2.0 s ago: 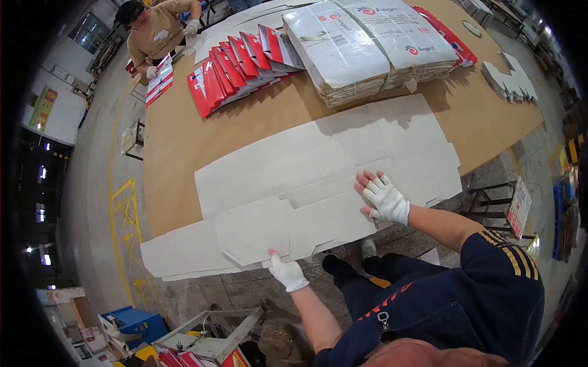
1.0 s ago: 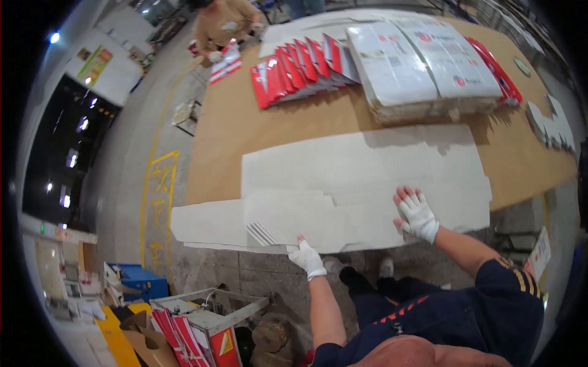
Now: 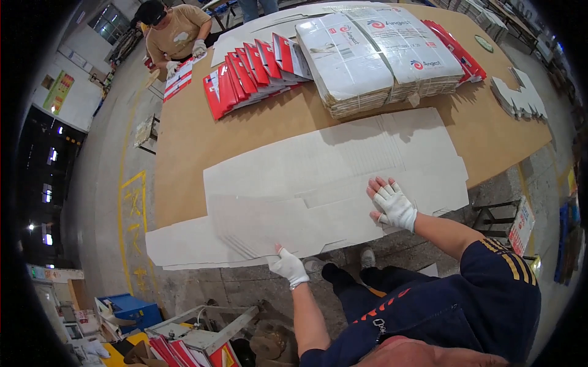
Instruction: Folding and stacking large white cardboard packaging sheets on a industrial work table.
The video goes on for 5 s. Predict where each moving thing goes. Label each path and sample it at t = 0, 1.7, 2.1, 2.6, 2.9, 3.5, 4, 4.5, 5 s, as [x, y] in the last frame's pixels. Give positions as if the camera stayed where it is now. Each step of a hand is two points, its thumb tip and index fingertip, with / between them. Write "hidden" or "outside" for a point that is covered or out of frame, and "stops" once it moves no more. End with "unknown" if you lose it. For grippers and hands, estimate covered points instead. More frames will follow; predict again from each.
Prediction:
fanned white cardboard sheets: [312, 200] [319, 198] [291, 210] [288, 219] [290, 218] [285, 220] stops
left hand: [276, 245]/[273, 246] [272, 245]/[276, 245] [287, 243]/[288, 243] [266, 257]/[268, 246] [269, 250]/[271, 249] [261, 246]/[263, 245] [259, 256]/[256, 258] [262, 253]/[259, 247] [235, 252]/[237, 248]
right hand: [375, 214]/[371, 189] [381, 214]/[378, 188] [389, 209]/[382, 182] [400, 204]/[391, 179] [402, 206]/[393, 181] [396, 209]/[391, 182] unknown

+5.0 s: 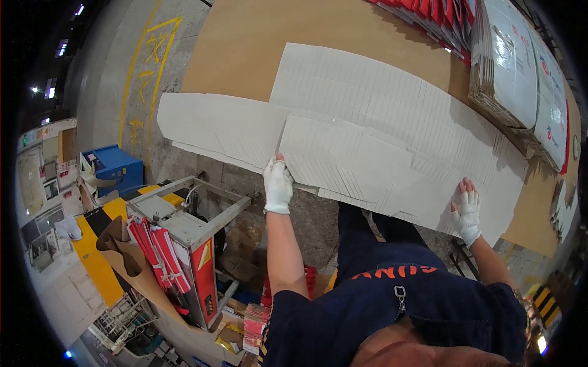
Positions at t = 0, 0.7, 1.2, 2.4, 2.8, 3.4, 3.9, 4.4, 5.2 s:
fanned white cardboard sheets: [354, 151] [382, 154] [338, 149] [321, 144] [325, 145] [324, 144] [336, 147] stops
left hand: [280, 157]/[282, 152] [273, 149]/[281, 150] [280, 163]/[274, 157] [300, 164]/[299, 166] [300, 163]/[298, 165] [303, 166]/[298, 168] [345, 181]/[339, 178] [341, 180]/[347, 182] [346, 181]/[346, 181]
right hand: [455, 206]/[463, 181] [441, 194]/[451, 169] [428, 167]/[432, 142] [337, 120]/[338, 111] [334, 121]/[345, 124] [335, 124]/[344, 124] [382, 138]/[382, 130] [391, 140]/[394, 138] [396, 144]/[396, 137]

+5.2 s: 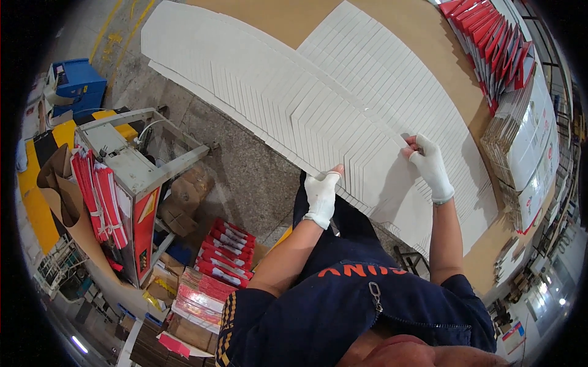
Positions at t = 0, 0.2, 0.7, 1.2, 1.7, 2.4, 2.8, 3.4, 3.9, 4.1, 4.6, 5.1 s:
fanned white cardboard sheets: [342, 128] [343, 130] [344, 132] [344, 133] [344, 133] [346, 129] [369, 143] [409, 174] [429, 196] [425, 191] [420, 180] [406, 167]
left hand: [341, 168]/[339, 167] [340, 172]/[337, 167] [350, 178]/[344, 171] [357, 185]/[349, 174] [356, 187]/[351, 180] [354, 187]/[350, 182] [348, 181]/[345, 182] [461, 192]/[472, 175] [472, 188]/[481, 170] [470, 194]/[480, 175] [454, 158]/[464, 134] [438, 125]/[445, 103]
right hand: [406, 152]/[407, 145] [406, 152]/[406, 143] [412, 157]/[410, 146] [414, 163]/[413, 152] [415, 165]/[415, 155] [412, 165]/[412, 156] [412, 165]/[412, 155] [424, 259]/[425, 262] [411, 250]/[407, 237] [412, 251]/[411, 237] [401, 245]/[401, 224] [391, 237]/[392, 219]

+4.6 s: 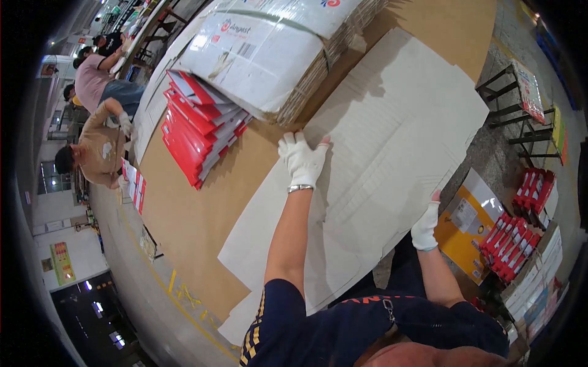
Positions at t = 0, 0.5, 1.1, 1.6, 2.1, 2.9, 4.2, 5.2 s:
fanned white cardboard sheets: [358, 183] [345, 204] [339, 227] [325, 231] [313, 247] [299, 268] [334, 227] [319, 240]
left hand: [328, 142]/[300, 132] [296, 175]/[274, 169] [310, 244]/[297, 235] [278, 264]/[269, 258] [262, 280]/[254, 275] [245, 300]/[239, 295] [304, 248]/[288, 237] [288, 315]/[291, 307]
right hand: [440, 193]/[420, 183] [425, 210]/[410, 198] [406, 220]/[392, 208] [391, 241]/[380, 225] [367, 269]/[362, 248] [312, 317]/[319, 303] [405, 229]/[395, 212] [429, 178]/[423, 173]

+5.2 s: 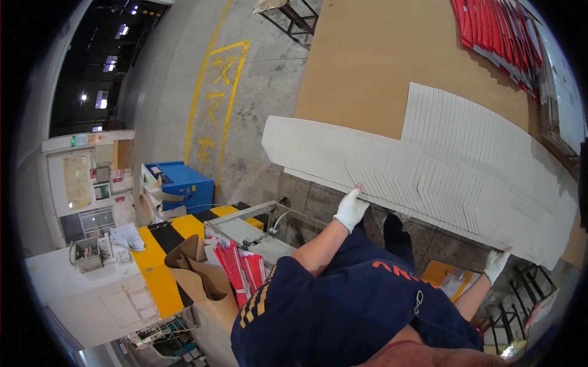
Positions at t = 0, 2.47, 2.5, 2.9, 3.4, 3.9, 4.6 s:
fanned white cardboard sheets: [436, 174] [420, 152] [420, 153] [416, 163] [406, 158] [428, 158] [469, 169]
left hand: [357, 185]/[363, 182] [291, 161]/[299, 159] [291, 161]/[299, 159] [291, 165]/[300, 164] [295, 165]/[300, 163] [311, 184]/[311, 191] [516, 143]/[513, 126]
right hand: [510, 247]/[509, 240] [454, 214]/[450, 215] [454, 215]/[449, 217] [449, 218]/[445, 219] [460, 225]/[457, 220] [468, 242]/[459, 238] [503, 252]/[499, 252]

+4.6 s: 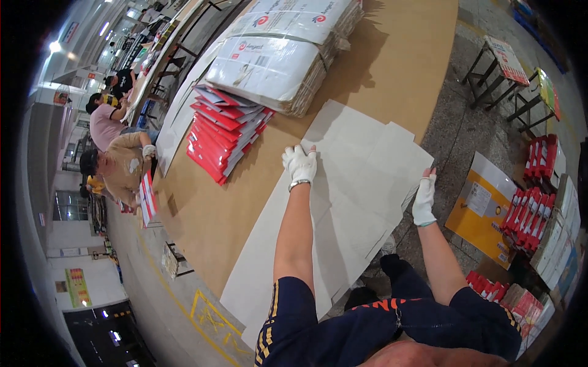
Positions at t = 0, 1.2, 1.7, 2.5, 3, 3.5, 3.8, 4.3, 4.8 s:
fanned white cardboard sheets: [331, 211] [366, 161] [338, 154] stops
left hand: [314, 149]/[299, 148] [331, 114]/[318, 109] [411, 37]/[401, 36] outside/[392, 5] outside/[389, 7] outside/[377, 1] outside/[375, 4] outside/[399, 6] outside
right hand: [427, 172]/[433, 169] [508, 183]/[509, 186] [507, 63]/[507, 63] outside outside outside outside outside outside

